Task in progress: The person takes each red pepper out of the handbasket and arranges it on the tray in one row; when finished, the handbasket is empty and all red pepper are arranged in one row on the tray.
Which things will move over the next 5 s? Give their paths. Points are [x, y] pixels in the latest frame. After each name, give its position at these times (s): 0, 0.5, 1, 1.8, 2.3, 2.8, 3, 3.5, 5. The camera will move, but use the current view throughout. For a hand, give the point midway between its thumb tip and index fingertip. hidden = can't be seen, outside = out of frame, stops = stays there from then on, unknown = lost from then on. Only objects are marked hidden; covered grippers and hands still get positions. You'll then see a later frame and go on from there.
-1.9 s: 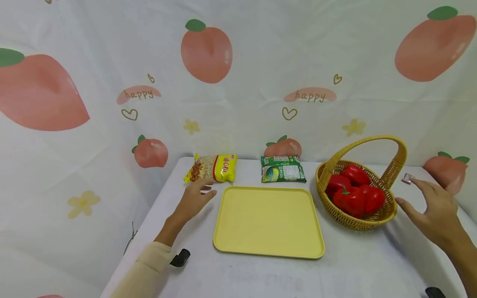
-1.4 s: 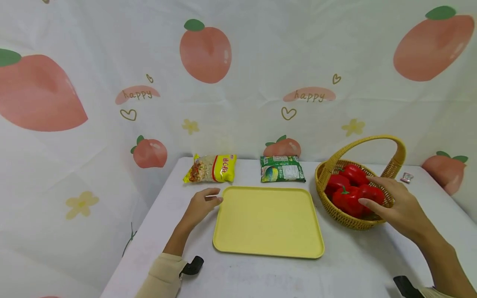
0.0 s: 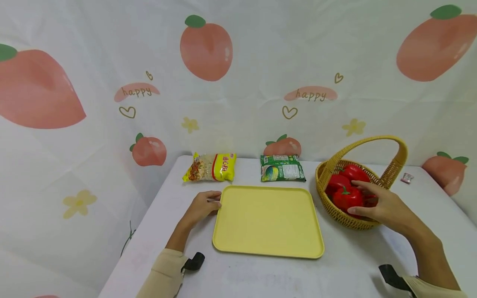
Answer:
red bell pepper: [348, 199] [348, 199] [354, 197] [337, 197] [296, 195] [265, 194] [256, 193] [241, 193] [241, 195]
right hand: [350, 197] [351, 198] [359, 194] [341, 194] [299, 193] [265, 192] [257, 192] [242, 191] [242, 193]

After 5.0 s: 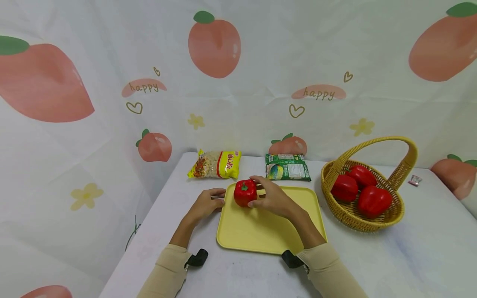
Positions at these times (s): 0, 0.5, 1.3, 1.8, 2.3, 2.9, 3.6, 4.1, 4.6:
right hand: [247, 191] [249, 191] [283, 198] [324, 201] [353, 191] [379, 188] [381, 190] [378, 193] [373, 196]

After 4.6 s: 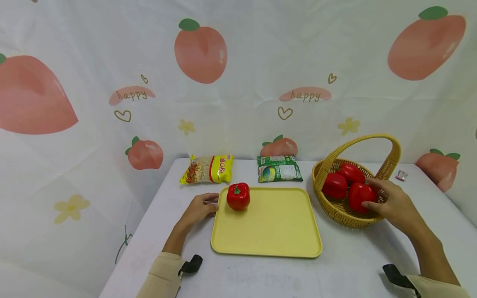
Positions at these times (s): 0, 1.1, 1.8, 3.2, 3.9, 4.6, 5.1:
red bell pepper: [362, 198] [361, 199] [363, 196] [329, 195] [288, 193] [278, 195] [277, 196]
right hand: [362, 193] [361, 191] [367, 193] [330, 196] [288, 192] [277, 193] [277, 194]

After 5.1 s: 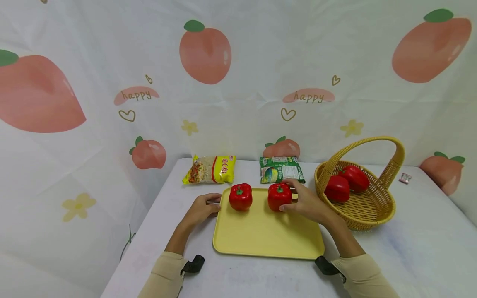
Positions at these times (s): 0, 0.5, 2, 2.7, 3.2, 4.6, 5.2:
right hand: [279, 194] [278, 194] [301, 194] [330, 190] [345, 187] [342, 166] [336, 175]

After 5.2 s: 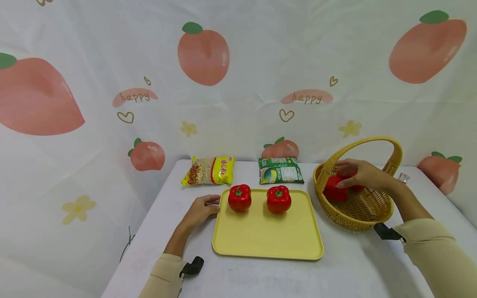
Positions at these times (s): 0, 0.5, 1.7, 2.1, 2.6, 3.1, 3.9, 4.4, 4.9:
red bell pepper: [336, 189] [337, 190] [341, 186] [345, 186] [349, 186] [349, 186] [338, 201] [297, 217] [271, 224]
right hand: [335, 175] [333, 183] [341, 181] [347, 182] [353, 181] [358, 184] [336, 197] [292, 212] [266, 221]

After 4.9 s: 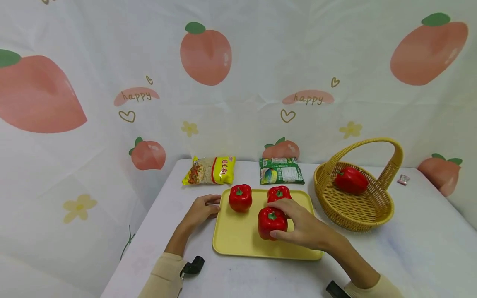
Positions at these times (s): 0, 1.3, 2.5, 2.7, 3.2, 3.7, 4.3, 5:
red bell pepper: [272, 223] [242, 231] [239, 233] stops
right hand: [267, 221] [236, 231] [237, 235] [236, 236] [236, 236] [241, 230] [267, 212] [325, 196]

